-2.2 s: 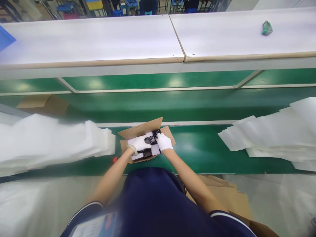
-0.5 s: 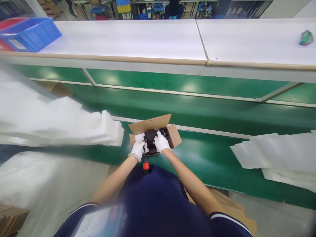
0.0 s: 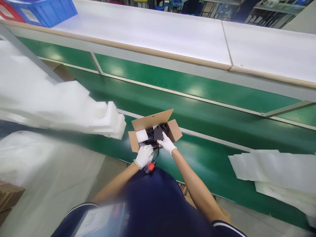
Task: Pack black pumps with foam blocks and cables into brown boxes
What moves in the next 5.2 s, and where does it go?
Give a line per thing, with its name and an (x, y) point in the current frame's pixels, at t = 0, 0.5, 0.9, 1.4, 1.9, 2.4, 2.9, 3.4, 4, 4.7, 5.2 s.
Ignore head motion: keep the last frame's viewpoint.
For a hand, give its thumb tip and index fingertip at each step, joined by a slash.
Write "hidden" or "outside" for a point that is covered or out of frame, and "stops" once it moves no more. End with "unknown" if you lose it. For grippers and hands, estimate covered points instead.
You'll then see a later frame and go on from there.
brown cardboard box: (155, 134) (149, 133) (150, 131) (149, 131) (147, 132) (145, 133) (145, 134) (146, 135) (145, 128) (146, 123) (147, 124)
black pump with cable and red connector: (158, 135) (149, 134) (152, 135) (152, 134) (151, 134) (150, 135) (151, 134) (153, 135) (152, 128) (150, 128) (149, 126)
left hand: (153, 154)/(153, 152) (152, 153)/(154, 151) (151, 142)/(152, 133) (155, 141)/(148, 127) (155, 140)/(149, 126) (153, 140)/(147, 127) (153, 137)/(144, 128) (155, 138)/(145, 130) (155, 131)/(143, 124) (154, 130)/(144, 119) (152, 128)/(145, 119)
right hand: (158, 140)/(161, 131) (152, 141)/(153, 129) (157, 142)/(154, 130) (156, 134)/(159, 131) (153, 128)/(155, 129) (149, 128)/(148, 127) (147, 133)/(146, 128) (151, 130)/(150, 126) (164, 147)/(161, 148) (158, 145)/(157, 145) (155, 131)/(151, 129)

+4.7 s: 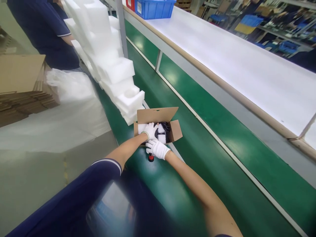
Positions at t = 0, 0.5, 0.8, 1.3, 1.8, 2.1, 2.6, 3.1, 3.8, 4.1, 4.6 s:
black pump with cable and red connector: (157, 134) (156, 130) (155, 131) (153, 131) (152, 131) (152, 131) (153, 129) (151, 129) (151, 130) (150, 130) (155, 125)
left hand: (159, 139)/(158, 124) (158, 135)/(159, 124) (155, 132)/(155, 125) (145, 141)/(147, 137) (143, 145)/(146, 142) (143, 145)/(145, 142) (143, 148)/(145, 142) (138, 147)/(141, 146) (135, 136)/(137, 135) (138, 128)/(138, 122) (153, 134)/(157, 126)
right hand: (150, 152)/(149, 151) (157, 139)/(156, 135) (146, 149)/(148, 139) (147, 153)/(146, 152) (151, 153)/(150, 153) (150, 151)/(152, 152) (145, 135)/(148, 134) (138, 138)/(139, 138) (152, 139)/(154, 127) (148, 137)/(151, 127) (160, 130)/(158, 129)

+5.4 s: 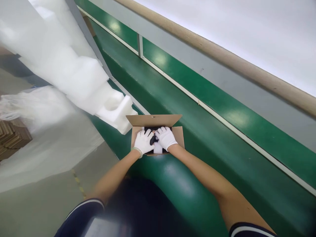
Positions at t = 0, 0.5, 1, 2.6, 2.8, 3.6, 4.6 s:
brown cardboard box: (156, 137) (153, 137) (153, 135) (151, 142) (151, 142) (152, 140) (152, 139)
left hand: (154, 144)/(155, 132) (155, 144)/(156, 132) (160, 148)/(165, 137) unknown
right hand: (158, 137)/(156, 134) (165, 145)/(171, 136) (161, 150)/(161, 139) (165, 143)/(169, 148) (166, 152)/(168, 153) (170, 151)/(171, 141) (168, 152)/(164, 148)

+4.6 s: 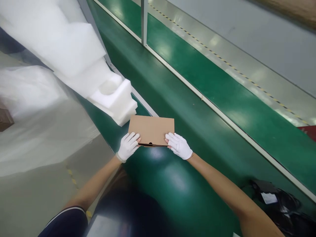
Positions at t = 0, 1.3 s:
right hand: (168, 146)/(164, 141) (150, 143)/(149, 139)

